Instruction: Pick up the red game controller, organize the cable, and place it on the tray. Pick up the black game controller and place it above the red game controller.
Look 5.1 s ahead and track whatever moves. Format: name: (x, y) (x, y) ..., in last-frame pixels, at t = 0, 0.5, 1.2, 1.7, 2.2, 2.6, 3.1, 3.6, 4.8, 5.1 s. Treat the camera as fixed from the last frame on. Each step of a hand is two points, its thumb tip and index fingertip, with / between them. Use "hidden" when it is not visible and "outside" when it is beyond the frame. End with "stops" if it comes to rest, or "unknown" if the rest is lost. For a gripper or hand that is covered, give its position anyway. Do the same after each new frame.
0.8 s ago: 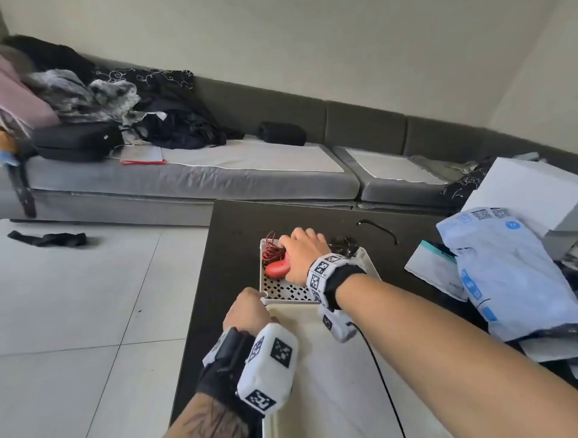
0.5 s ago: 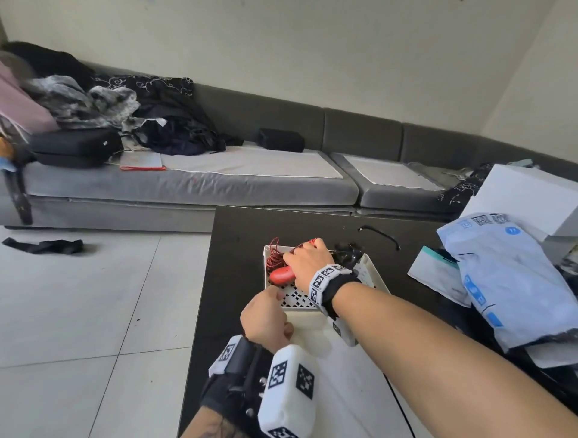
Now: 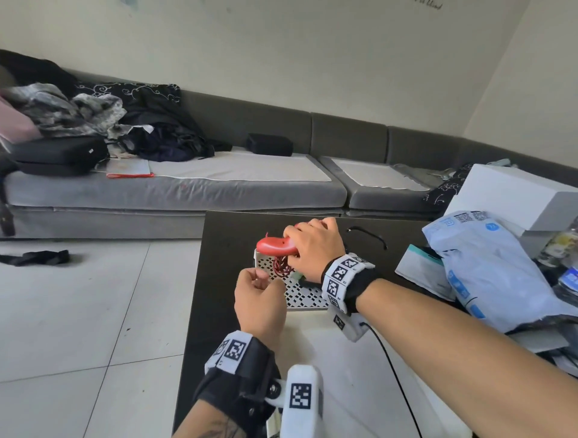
red game controller: (284, 246) (302, 267) (293, 265) (312, 299) (355, 304) (366, 303) (327, 319) (313, 333) (304, 331) (316, 335)
black game controller: (339, 266) (339, 266) (339, 266) (339, 266) (339, 266) (339, 266) (339, 266) (339, 266) (339, 266) (317, 272)
left hand: (278, 284)/(270, 279) (299, 305)/(301, 278) (304, 278)/(307, 284) (322, 320)/(328, 309) (325, 339)/(308, 303) (320, 319)/(305, 326) (321, 294)/(337, 329) (319, 272)/(340, 334) (311, 349)/(291, 300) (313, 346)/(292, 295)
right hand: (291, 252)/(289, 237) (313, 306)/(300, 284) (347, 274)/(337, 292) (337, 290)/(331, 292) (382, 278)/(365, 286) (397, 278)/(377, 285) (358, 294)/(348, 293) (339, 303)/(337, 330) (345, 277)/(346, 251) (332, 287)/(305, 251)

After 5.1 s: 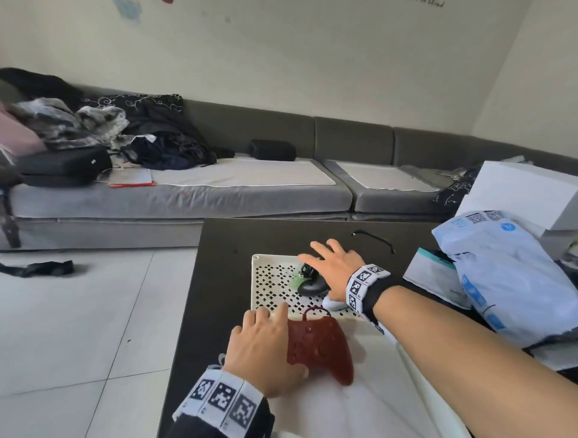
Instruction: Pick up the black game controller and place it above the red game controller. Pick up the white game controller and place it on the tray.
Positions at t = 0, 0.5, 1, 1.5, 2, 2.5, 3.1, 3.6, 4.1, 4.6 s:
black game controller: (313, 280) (313, 259) (365, 353) hidden outside outside outside outside outside outside
white game controller: (335, 301) (335, 301) (335, 301) (335, 301) (335, 301) (335, 301) (335, 301) (335, 301) (338, 286) (345, 285)
left hand: (308, 362)/(287, 305) (304, 331)/(292, 281) (320, 336)/(301, 257) (336, 370)/(301, 311) (331, 412)/(322, 366) (320, 437)/(311, 397) (305, 399)/(308, 361) (305, 368)/(314, 344) (314, 406)/(325, 362) (290, 410)/(306, 370)
right hand: (332, 296)/(303, 256) (328, 273)/(311, 248) (319, 336)/(302, 267) (349, 333)/(354, 258) (345, 361)/(333, 354) (337, 375)/(326, 369) (336, 372)/(327, 381) (360, 296)/(370, 301) (312, 293)/(345, 281) (336, 292)/(353, 290)

